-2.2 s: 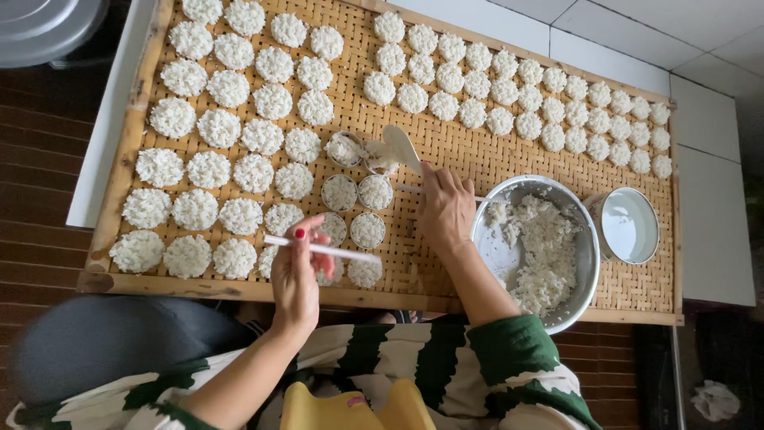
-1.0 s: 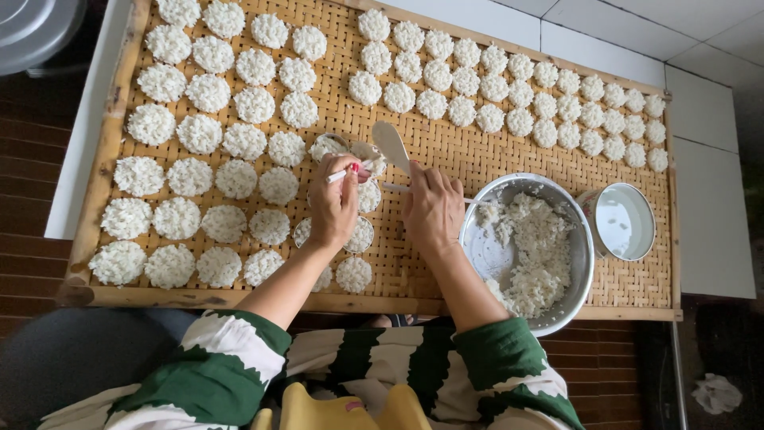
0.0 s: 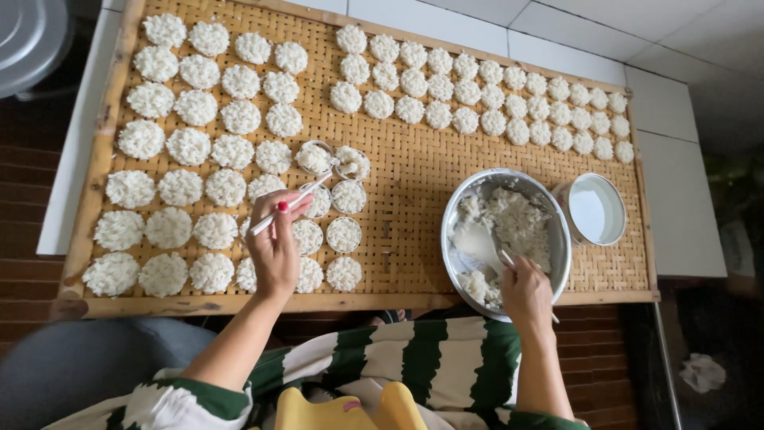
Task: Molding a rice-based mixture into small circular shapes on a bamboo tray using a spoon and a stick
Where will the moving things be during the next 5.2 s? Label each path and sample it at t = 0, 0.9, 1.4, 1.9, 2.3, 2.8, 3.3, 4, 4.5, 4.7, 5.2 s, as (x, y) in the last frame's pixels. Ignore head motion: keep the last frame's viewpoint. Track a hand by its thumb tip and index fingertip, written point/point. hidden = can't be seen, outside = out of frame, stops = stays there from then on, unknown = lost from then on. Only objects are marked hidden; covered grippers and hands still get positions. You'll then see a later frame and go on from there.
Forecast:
white plastic rice paddle: (495, 260) (473, 236) stops
white chopstick: (292, 202) (327, 269) (293, 250) (265, 186) (266, 179) (260, 180) (262, 182) (261, 185) (264, 180) (272, 178) (252, 183)
white chopstick: (529, 287) (605, 241) (581, 235) (381, 181) (356, 168) (349, 164) (346, 168) (340, 164) (349, 160) stops
left hand: (285, 201)/(301, 193) (322, 273)/(335, 261) (288, 250)/(306, 239) (261, 190)/(275, 181) (265, 182)/(279, 174) (260, 187)/(272, 174) (258, 189)/(271, 178) (260, 191)/(270, 180) (263, 185)/(274, 174) (269, 183)/(281, 174) (250, 188)/(263, 176)
right hand: (508, 268)/(506, 266) (597, 243)/(590, 252) (559, 233)/(568, 246) (398, 177)/(381, 180) (372, 166)/(359, 168) (370, 162)/(356, 164) (364, 166)/(350, 166) (355, 162)/(343, 163) (367, 159)/(353, 162) (364, 160)/(353, 161) (374, 160)/(359, 162)

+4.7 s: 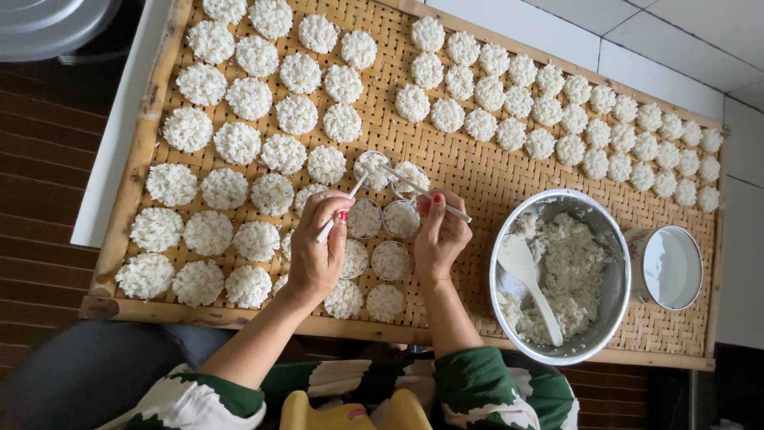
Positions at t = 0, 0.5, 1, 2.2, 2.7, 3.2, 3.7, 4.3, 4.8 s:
white chopstick: (343, 207) (323, 211) (328, 221) (321, 330) (321, 297) (316, 285) (320, 285) (310, 284) (307, 284)
white chopstick: (425, 193) (431, 197) (421, 205) (430, 205) (423, 196) (442, 211) (445, 209) (444, 222) (440, 217)
left hand: (339, 211)/(353, 203) (320, 216)/(335, 204) (323, 226)/(339, 214) (288, 322)/(309, 326) (277, 297)/(302, 296) (279, 285)/(302, 284) (284, 287)/(307, 285) stops
right hand: (441, 196)/(428, 194) (454, 201)/(436, 198) (440, 208)/(423, 206) (438, 209)/(431, 201) (431, 201)/(425, 192) (450, 217)/(445, 209) (451, 217)/(448, 209) (447, 231)/(445, 221) (441, 225)/(441, 215)

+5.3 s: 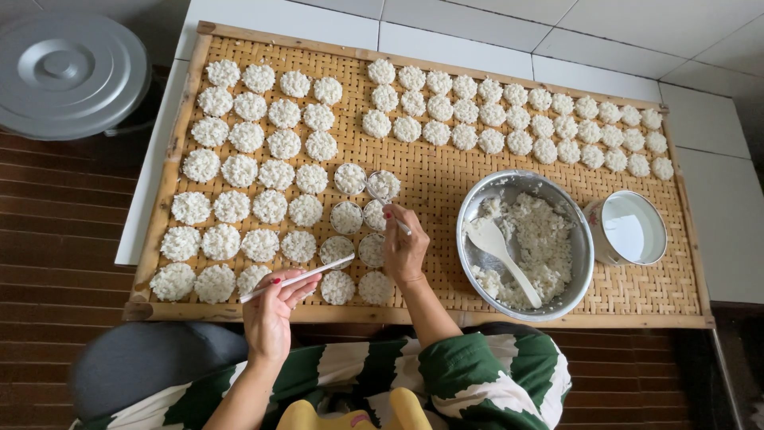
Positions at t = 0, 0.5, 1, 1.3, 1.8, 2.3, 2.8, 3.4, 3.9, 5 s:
white chopstick: (395, 217) (390, 210) (381, 208) (380, 205) (388, 210) (386, 207) (377, 207) (379, 206) (372, 204) (365, 190)
right hand: (391, 216)/(386, 206) (391, 215)/(386, 205) (386, 214)/(381, 207) (386, 212)/(381, 205) (394, 213)/(388, 208) (395, 208)/(384, 204) (384, 209)/(373, 207) (389, 207)/(379, 206) (380, 204)/(370, 203) (375, 191)/(365, 189)

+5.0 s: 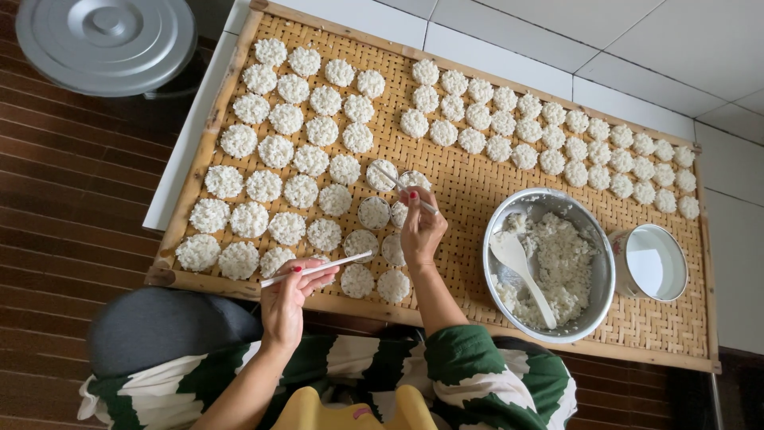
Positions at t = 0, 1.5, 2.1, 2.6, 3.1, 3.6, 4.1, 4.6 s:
white chopstick: (405, 189) (418, 191) (421, 206) (429, 209) (433, 216) (425, 210) stops
right hand: (415, 191)/(404, 187) (429, 194)/(419, 190) (430, 209)/(419, 206) stops

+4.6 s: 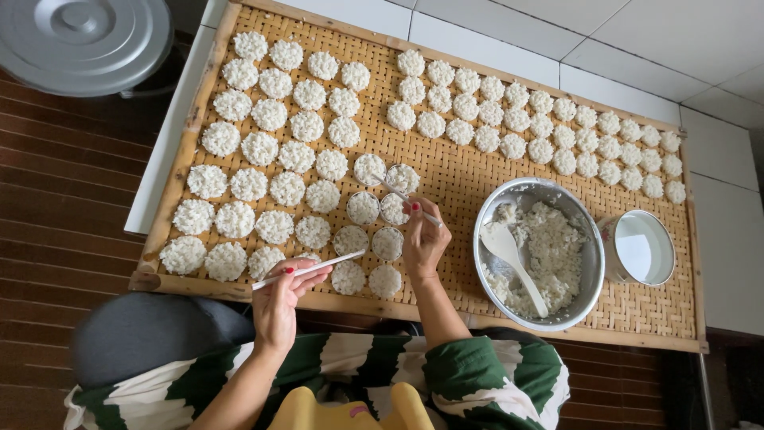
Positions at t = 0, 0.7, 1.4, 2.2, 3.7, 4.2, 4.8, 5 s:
white chopstick: (308, 269) (306, 270) (306, 268) (309, 272) (362, 204) (374, 200) stops
white chopstick: (407, 199) (412, 199) (406, 188) (424, 208) (439, 217) (429, 215) stops
left hand: (286, 268)/(311, 270) (287, 273)/(305, 267) (287, 271)/(304, 266) (290, 276)/(308, 269) (363, 202)/(372, 201) (373, 201)/(381, 202) stops
right hand: (418, 202)/(407, 200) (417, 203)/(412, 197) (412, 193)/(407, 187) (428, 215)/(424, 207) (448, 220)/(438, 218) (436, 219)/(426, 216) (443, 217)/(430, 215) (436, 214)/(425, 212)

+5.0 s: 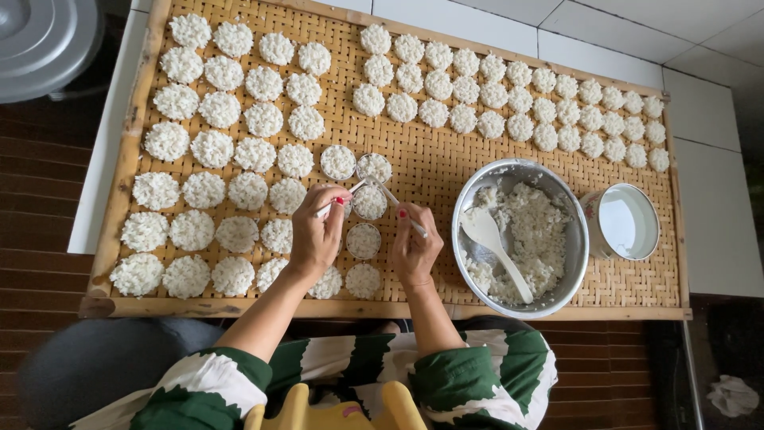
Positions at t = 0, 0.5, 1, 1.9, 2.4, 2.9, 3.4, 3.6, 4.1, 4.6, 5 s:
white chopstick: (341, 197) (340, 195) (343, 191) (331, 198) (315, 219) (310, 249) (308, 258) (306, 260) (309, 260) stops
white chopstick: (401, 208) (409, 199) (397, 200) (385, 193) (388, 195) (397, 198) (399, 209) (406, 204) (399, 200) stops
left hand: (338, 198)/(349, 196) (338, 195)/(351, 191) (341, 193)/(353, 188) (326, 200)/(341, 195) (308, 224)/(324, 216) (305, 255)/(322, 244) (304, 263)/(321, 252) (302, 264)/(319, 253) (305, 265)/(322, 254) stops
right hand: (407, 209)/(396, 206) (414, 205)/(405, 200) (401, 206)/(393, 200) (388, 201)/(383, 193) (393, 203)/(386, 197) (399, 207)/(394, 200) (400, 212)/(394, 208) (410, 211)/(403, 207) (404, 208)/(397, 203) (402, 204)/(397, 196) (400, 203)/(395, 196)

